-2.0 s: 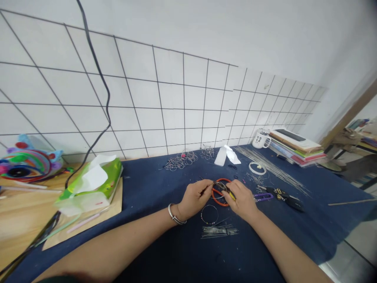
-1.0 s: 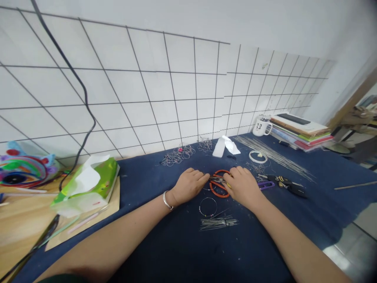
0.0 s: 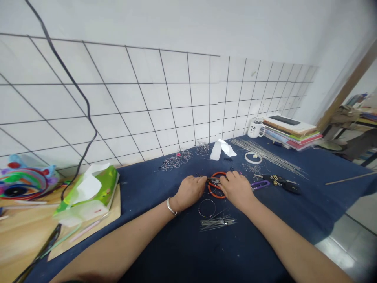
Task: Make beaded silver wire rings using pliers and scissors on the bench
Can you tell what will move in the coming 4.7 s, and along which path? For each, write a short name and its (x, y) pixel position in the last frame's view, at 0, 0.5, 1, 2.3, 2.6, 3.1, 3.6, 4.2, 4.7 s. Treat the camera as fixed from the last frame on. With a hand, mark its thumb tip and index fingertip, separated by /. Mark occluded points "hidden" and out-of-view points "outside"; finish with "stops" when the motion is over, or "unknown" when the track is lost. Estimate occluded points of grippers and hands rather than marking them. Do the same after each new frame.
yellow-handled pliers: (217, 182) (219, 181) (217, 182) (240, 179) stops
left hand: (204, 184)/(205, 182) (203, 182)/(204, 182) (204, 183)/(204, 183) (205, 190)/(204, 197) (205, 189)/(205, 195) (202, 187)/(204, 192) (202, 187)/(206, 191) (200, 185)/(205, 191) (198, 181)/(202, 188)
right hand: (222, 183)/(225, 182) (222, 183)/(226, 180) (221, 185)/(225, 183) (212, 192)/(211, 196) (213, 189)/(213, 193) (213, 190)/(210, 193) (213, 189)/(211, 192) (211, 186)/(210, 191) (208, 185)/(207, 189)

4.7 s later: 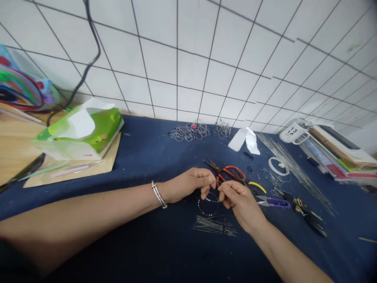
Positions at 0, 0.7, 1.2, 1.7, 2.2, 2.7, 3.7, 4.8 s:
beaded silver wire ring: (214, 195) (225, 189) (221, 190) (223, 181) (221, 187) (220, 186) (219, 191) (229, 185)
left hand: (215, 178)/(216, 187) (217, 194)/(224, 190) (219, 197)/(222, 196) (216, 180)/(215, 182) (218, 183)/(217, 185) (215, 181)/(218, 183) (216, 184)/(218, 188) (209, 196)/(206, 196)
right hand: (225, 187)/(220, 190) (230, 188)/(227, 186) (228, 189)/(224, 188) (227, 192)/(225, 194) (233, 188)/(228, 189) (231, 189)/(226, 187) (230, 190)/(223, 192) (237, 183)/(229, 185)

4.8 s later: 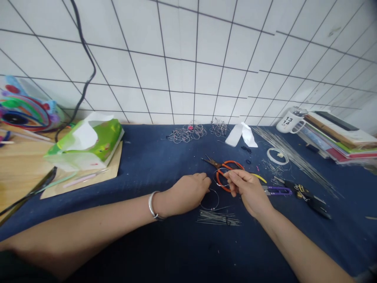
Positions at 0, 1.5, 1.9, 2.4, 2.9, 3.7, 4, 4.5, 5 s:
beaded silver wire ring: (209, 200) (220, 189) (221, 195) (220, 189) (216, 184) (213, 190) (217, 186) (217, 189) (215, 192)
beaded silver wire ring: (226, 176) (221, 187) (221, 193) (219, 188) (216, 183) (213, 189) (217, 185) (217, 188) (215, 191)
left hand: (209, 189)/(207, 189) (216, 176)/(218, 184) (219, 192)/(220, 193) (215, 179)/(216, 186) (211, 171)/(208, 183) (216, 176)/(212, 186) (215, 174)/(219, 182) (216, 179)/(215, 188) (216, 178)/(214, 187)
right hand: (233, 173)/(226, 176) (226, 179)/(224, 181) (225, 182)/(224, 185) (228, 179)/(223, 183) (230, 177)/(227, 191) (225, 184)/(221, 191) (229, 178)/(224, 184) (225, 182)/(220, 189) (225, 184)/(220, 194)

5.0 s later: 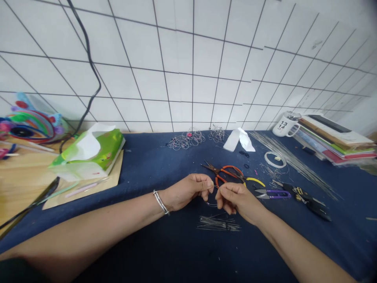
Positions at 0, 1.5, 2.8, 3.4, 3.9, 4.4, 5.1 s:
beaded silver wire ring: (213, 197) (215, 194) (215, 196) (221, 180) (219, 183) (219, 186) (219, 198)
beaded silver wire ring: (213, 196) (215, 194) (215, 195) (221, 180) (219, 183) (219, 186) (219, 198)
left hand: (214, 183)/(212, 191) (213, 180)/(211, 191) (216, 180)/(215, 193) (213, 183)/(218, 182) (211, 180)/(216, 183) (211, 183)/(217, 185) (215, 192)/(219, 194)
right hand: (223, 188)/(219, 199) (224, 186)/(223, 199) (225, 186)/(221, 197) (231, 179)/(226, 184) (227, 183)/(220, 189) (226, 188)/(221, 191) (225, 191)/(221, 190)

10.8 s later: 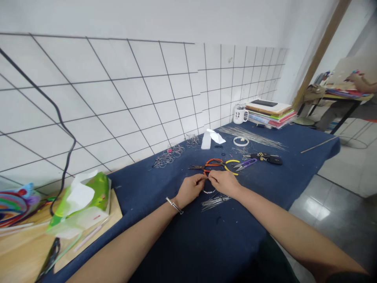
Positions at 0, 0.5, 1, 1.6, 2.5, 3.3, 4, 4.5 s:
beaded silver wire ring: (209, 186) (209, 182) (209, 182) (209, 184) (207, 180) (208, 184) (189, 181) (188, 181)
beaded silver wire ring: (209, 186) (209, 182) (209, 182) (209, 184) (207, 180) (208, 184) (189, 181) (188, 181)
left hand: (203, 182)/(210, 178) (202, 182)/(207, 174) (201, 183)/(208, 173) (202, 184)/(209, 175) (203, 177)/(206, 174) (202, 182)/(209, 179) (186, 176)/(190, 173) (184, 186)/(188, 172)

